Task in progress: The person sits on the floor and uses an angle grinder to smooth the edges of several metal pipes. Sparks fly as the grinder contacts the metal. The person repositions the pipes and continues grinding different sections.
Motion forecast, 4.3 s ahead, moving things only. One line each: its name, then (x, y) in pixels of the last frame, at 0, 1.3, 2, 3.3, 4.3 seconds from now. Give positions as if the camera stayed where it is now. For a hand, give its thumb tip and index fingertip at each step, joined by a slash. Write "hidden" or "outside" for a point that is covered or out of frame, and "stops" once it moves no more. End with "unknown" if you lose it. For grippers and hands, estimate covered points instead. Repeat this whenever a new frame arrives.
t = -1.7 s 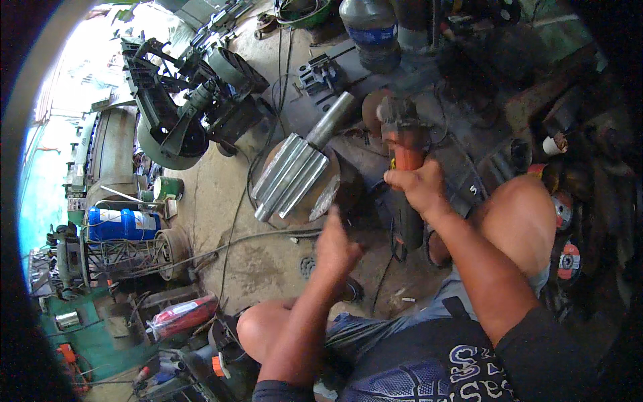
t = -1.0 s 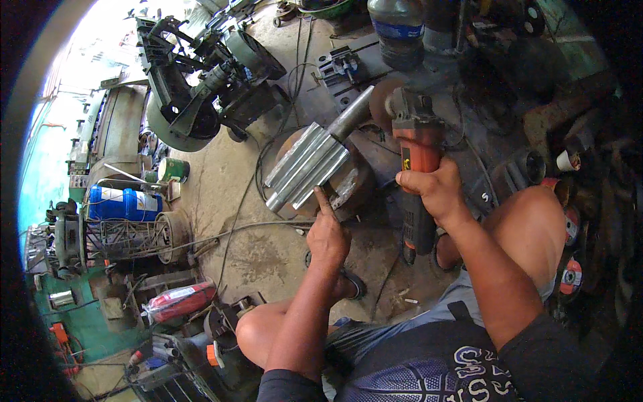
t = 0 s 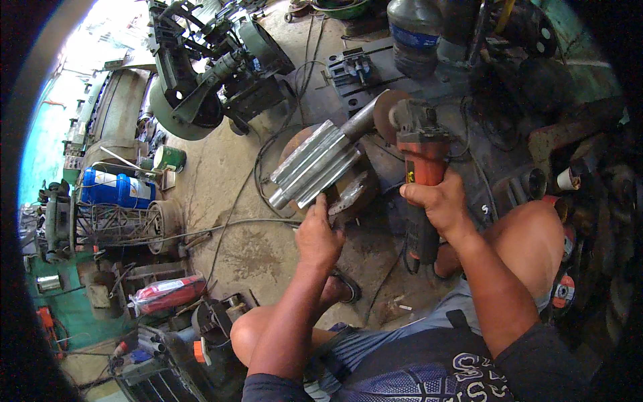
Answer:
orange and black angle grinder: (424, 171) (425, 162) (424, 159) (423, 145) (397, 164)
shiny ribbed steel shaft: (318, 162) (313, 146) (313, 157) (310, 166) (295, 165)
left hand: (334, 225)/(317, 189) (294, 163)/(293, 148) (283, 184)/(294, 161) (288, 192)/(296, 168) (307, 202)/(296, 182)
right hand: (406, 187)/(414, 175) (407, 187)/(414, 162) (410, 183)/(415, 168) (411, 168)/(416, 158) (380, 187)/(391, 170)

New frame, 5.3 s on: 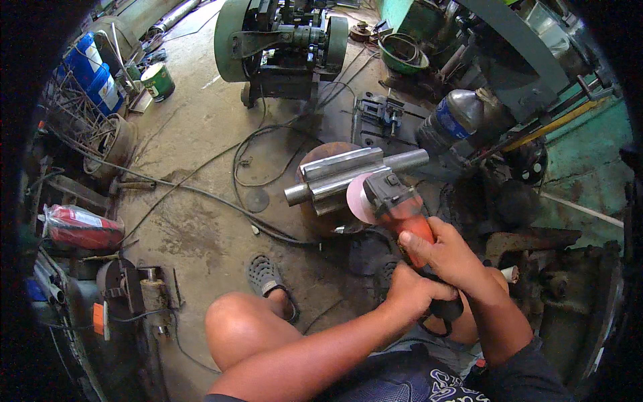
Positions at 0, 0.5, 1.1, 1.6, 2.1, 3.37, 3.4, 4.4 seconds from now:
orange and black angle grinder: (414, 229) (408, 223) (389, 218) (439, 205) (406, 210) (426, 214) stops
left hand: (451, 289)/(443, 272) (464, 269)/(456, 255) (460, 247)/(457, 242) (495, 235)/(492, 235) (473, 240)/(470, 237) (480, 250)/(476, 247) (477, 253)/(472, 249) (472, 254)/(465, 243)
right hand: (402, 237)/(413, 238) (403, 209)/(403, 217) (376, 196)/(394, 220) (429, 176)/(431, 207) (391, 187)/(398, 211) (414, 192)/(418, 210) (409, 195)/(414, 213) (415, 194)/(412, 208)

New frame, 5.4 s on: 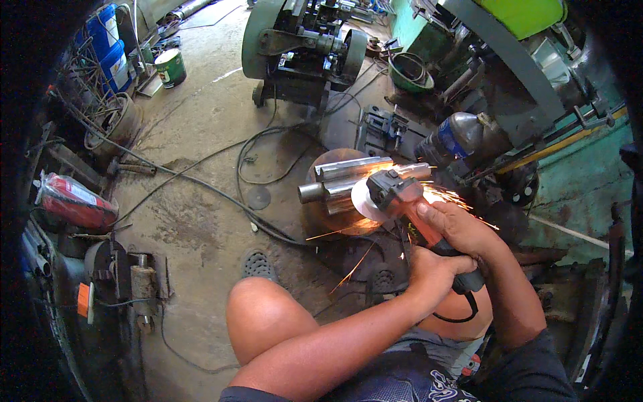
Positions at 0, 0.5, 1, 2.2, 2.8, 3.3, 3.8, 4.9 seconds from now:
orange and black angle grinder: (424, 223) (428, 221) (413, 220) (436, 219) (413, 222) (406, 224) (431, 220) (431, 218)
left hand: (468, 263)/(464, 258) (473, 261)/(469, 257) (468, 254)/(462, 252) (480, 251)/(477, 249) (462, 256)/(459, 253) (462, 254)/(458, 256) (478, 253)/(476, 252) (478, 252)/(474, 250)
right hand: (419, 207)/(414, 219) (425, 204)/(419, 216) (406, 203)/(405, 222) (432, 200)/(429, 213) (405, 205)/(406, 223) (395, 205)/(401, 229) (424, 202)/(426, 224) (427, 203)/(429, 218)

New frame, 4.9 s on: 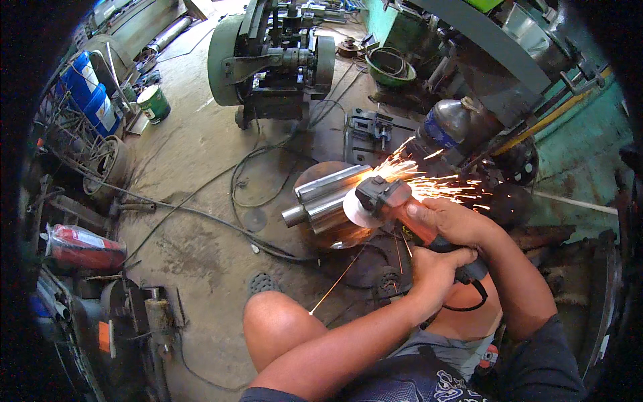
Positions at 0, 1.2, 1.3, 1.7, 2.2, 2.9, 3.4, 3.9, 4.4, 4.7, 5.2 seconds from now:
orange and black angle grinder: (417, 223) (416, 221) (423, 217) (414, 218) (382, 226) (434, 209) (422, 219) (427, 217) (422, 219) (410, 224) (383, 233)
left hand: (470, 252)/(467, 250) (472, 245)/(471, 240) (477, 241)/(476, 236) (473, 239)/(468, 241) (451, 243)/(449, 242) (482, 236)/(475, 238) (475, 246)/(471, 244) (478, 245)/(474, 243) (475, 244)/(472, 242) (466, 252)/(464, 248) (443, 250)/(440, 248)
right hand: (408, 209)/(417, 222) (402, 203)/(413, 220) (409, 192)/(421, 217) (400, 194)/(405, 215) (365, 209)/(378, 223) (422, 190)/(420, 207) (419, 206)/(422, 222) (427, 201)/(432, 226) (422, 207)/(427, 223) (404, 212)/(410, 228) (371, 218)/(384, 232)

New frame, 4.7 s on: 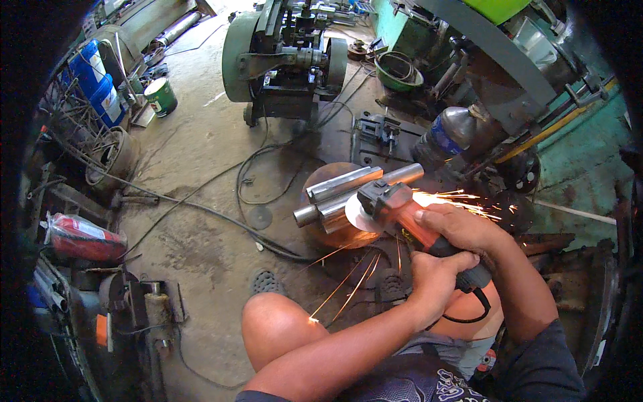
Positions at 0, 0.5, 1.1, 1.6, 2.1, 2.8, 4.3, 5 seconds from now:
orange and black angle grinder: (420, 226) (394, 234) (431, 215) (396, 222) (413, 213) (410, 223) (434, 214) (396, 231)
left hand: (473, 254)/(471, 251) (452, 252)/(449, 250) (487, 235)/(486, 234) (460, 234)/(456, 234) (475, 228)/(472, 231) (466, 238)/(461, 237) (486, 240)/(482, 236) (458, 251)/(449, 247)
right hand: (415, 214)/(419, 231) (384, 219)/(394, 234) (426, 198)/(429, 217) (378, 202)/(382, 221) (404, 198)/(407, 214) (398, 206)/(400, 224) (431, 200)/(431, 219) (387, 215)/(392, 232)

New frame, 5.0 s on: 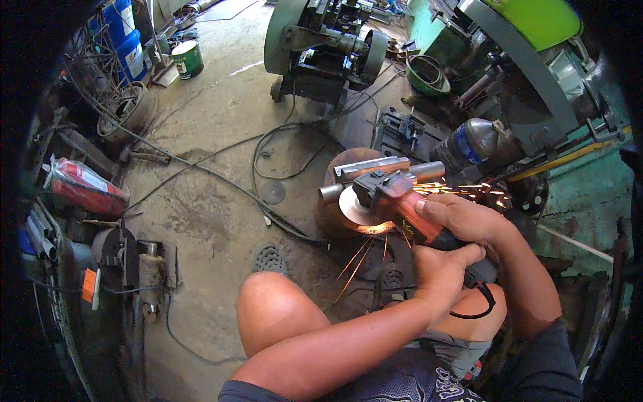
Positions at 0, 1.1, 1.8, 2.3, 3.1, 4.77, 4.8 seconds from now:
orange and black angle grinder: (422, 219) (436, 227) (435, 227) (441, 231) (412, 242) (435, 234) (433, 234)
left hand: (477, 247)/(468, 243) (475, 266)/(471, 260) (472, 271)/(465, 258) (471, 275)/(468, 263) (456, 283)/(444, 270) (472, 278)/(460, 262) (471, 279)/(459, 263)
right hand: (417, 202)/(416, 220) (434, 215)/(429, 226) (432, 221)/(432, 230) (442, 221)/(440, 229) (408, 237)/(411, 239) (438, 231)/(433, 223) (436, 231)/(432, 223)

